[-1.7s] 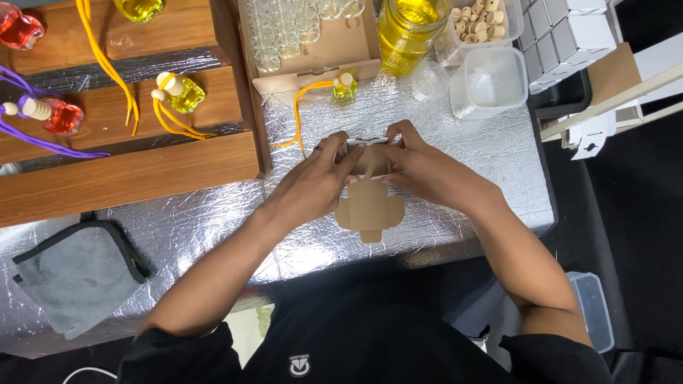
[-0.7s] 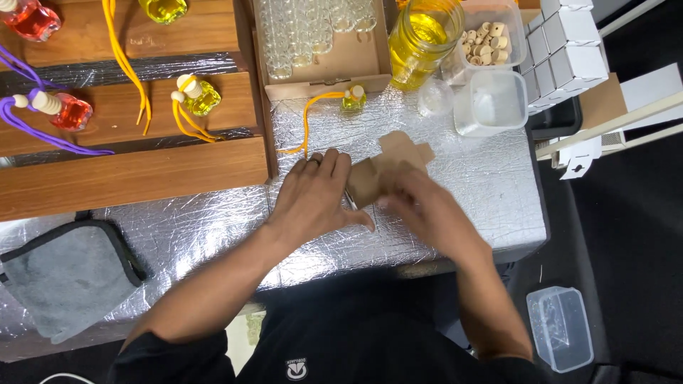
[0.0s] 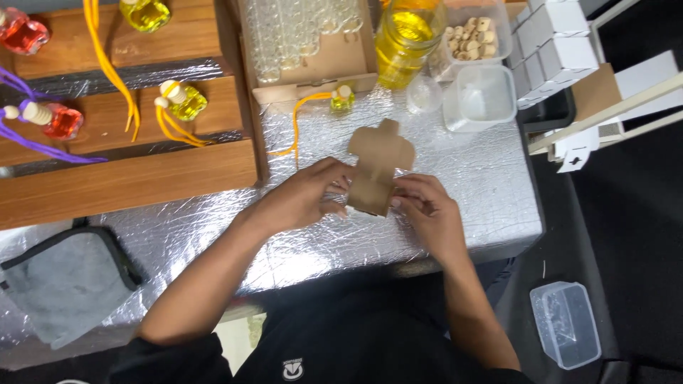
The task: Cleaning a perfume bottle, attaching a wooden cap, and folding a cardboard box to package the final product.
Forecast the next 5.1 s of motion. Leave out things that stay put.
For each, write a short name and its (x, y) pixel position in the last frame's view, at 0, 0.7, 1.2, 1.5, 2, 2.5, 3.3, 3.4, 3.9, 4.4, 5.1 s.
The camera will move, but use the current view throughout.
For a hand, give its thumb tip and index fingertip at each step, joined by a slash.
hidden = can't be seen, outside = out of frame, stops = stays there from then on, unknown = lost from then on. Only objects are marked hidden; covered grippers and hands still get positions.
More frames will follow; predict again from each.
small white and brown cardboard box: (371, 186) (368, 187) (359, 175) (359, 177) (358, 177) (351, 176) (347, 178) (347, 175) (345, 156) (351, 130) (351, 134)
yellow perfume bottle with wooden cap and orange cord: (341, 100) (341, 100) (341, 100) (341, 100) (341, 100) (341, 100) (343, 107) (348, 97) (345, 120) (365, 139) (351, 137)
left hand: (348, 214)/(353, 179) (342, 209)/(345, 187) (332, 197)/(328, 178) (334, 199)/(327, 145) (338, 206)/(335, 143) (327, 201)/(329, 155) (325, 203)/(330, 158) (327, 203)/(331, 159) (335, 183)/(335, 145) (336, 164)/(319, 106) (333, 164)/(322, 139)
right hand: (393, 202)/(395, 180) (390, 199)/(405, 168) (381, 184)/(383, 153) (382, 187)/(388, 149) (375, 205)/(384, 148) (406, 145)/(408, 99) (345, 113)/(339, 91) (349, 110)/(344, 87) (338, 138)/(335, 115) (371, 146)/(365, 128) (355, 138)/(366, 122)

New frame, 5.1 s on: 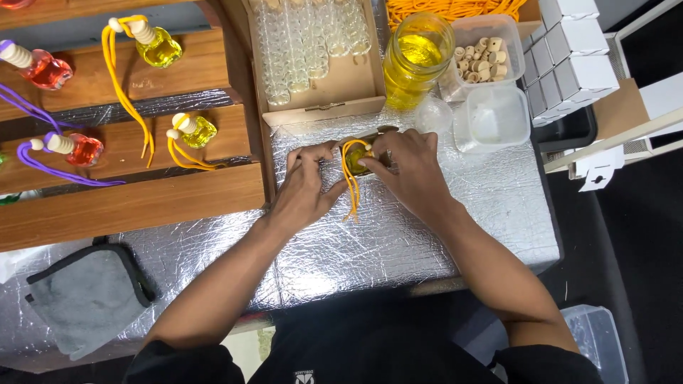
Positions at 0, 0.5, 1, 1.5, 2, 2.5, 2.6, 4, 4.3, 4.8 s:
left hand: (342, 185)/(331, 161) (346, 183)/(358, 156) (342, 186)/(360, 157) (347, 185)/(355, 157) (350, 183)/(350, 158) (348, 181)/(338, 176) (348, 181)/(340, 175) (347, 177)/(357, 169) stops
right hand: (363, 162)/(374, 147) (357, 170)/(358, 170) (366, 190)/(345, 188) (363, 179)/(353, 172) (375, 166)/(364, 157) (374, 163)/(366, 162) (374, 163)/(365, 163) (381, 174)/(370, 165) (386, 160)/(374, 156) (383, 151)/(374, 136)

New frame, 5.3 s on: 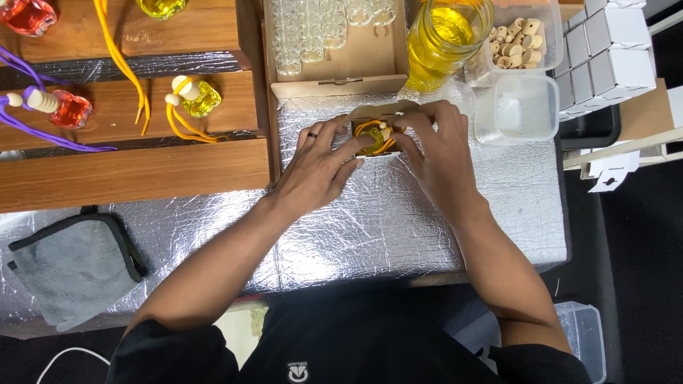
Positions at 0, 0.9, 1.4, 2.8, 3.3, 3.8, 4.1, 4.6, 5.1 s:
yellow perfume bottle with wooden cap and orange cord: (375, 135) (368, 134) (368, 134) (366, 136) (366, 134) (365, 132) (362, 136) (357, 141) hidden
left hand: (361, 159)/(370, 149) (358, 160)/(357, 160) (358, 159)/(357, 161) (355, 161)/(335, 131) (353, 156)/(346, 119) (350, 155)/(348, 119) (352, 157)/(346, 129) (349, 156)/(362, 119) (350, 155)/(360, 121)
right hand: (394, 131)/(395, 121) (406, 135)/(394, 132) (397, 137)/(388, 132) (397, 138)/(405, 112) (398, 137)/(402, 115) (395, 133)/(398, 112) (399, 135)/(397, 129) (390, 132)/(395, 116) (383, 155)/(379, 121)

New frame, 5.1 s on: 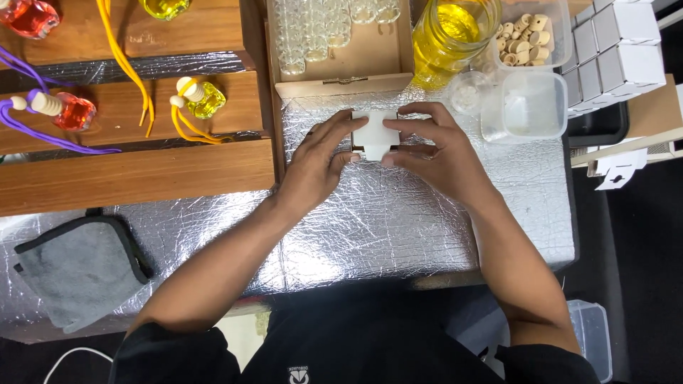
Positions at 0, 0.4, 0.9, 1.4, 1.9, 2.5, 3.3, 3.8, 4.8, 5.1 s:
left hand: (355, 156)/(366, 121) (357, 157)/(365, 115) (356, 155)/(360, 113) (356, 157)/(360, 115) (357, 157)/(361, 115) (358, 156)/(362, 116) (356, 157)/(353, 108) (359, 155)/(364, 159) (351, 145)/(347, 116) (353, 150)/(347, 110)
right hand: (388, 156)/(385, 121) (388, 148)/(384, 124) (387, 146)/(382, 127) (386, 145)/(382, 127) (384, 147)/(381, 130) (387, 149)/(379, 142) (398, 142)/(395, 122) (390, 144)/(389, 112) (389, 148)/(392, 113) (387, 149)/(391, 108)

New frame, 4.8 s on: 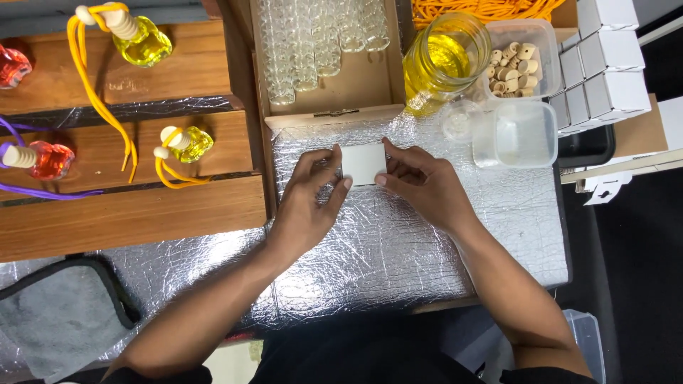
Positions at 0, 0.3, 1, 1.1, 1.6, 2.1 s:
small white and brown cardboard box: (363, 164) (364, 164) (367, 179) stops
left hand: (345, 183)/(340, 152) (347, 188)/(340, 147) (352, 196)/(355, 168) (353, 198)/(354, 172) (348, 194)/(341, 169) (345, 195)/(354, 166)
right hand: (383, 182)/(385, 146) (381, 183)/(384, 143) (391, 159)/(378, 159) (393, 160)/(380, 161) (376, 197)/(377, 162) (379, 197)/(380, 164)

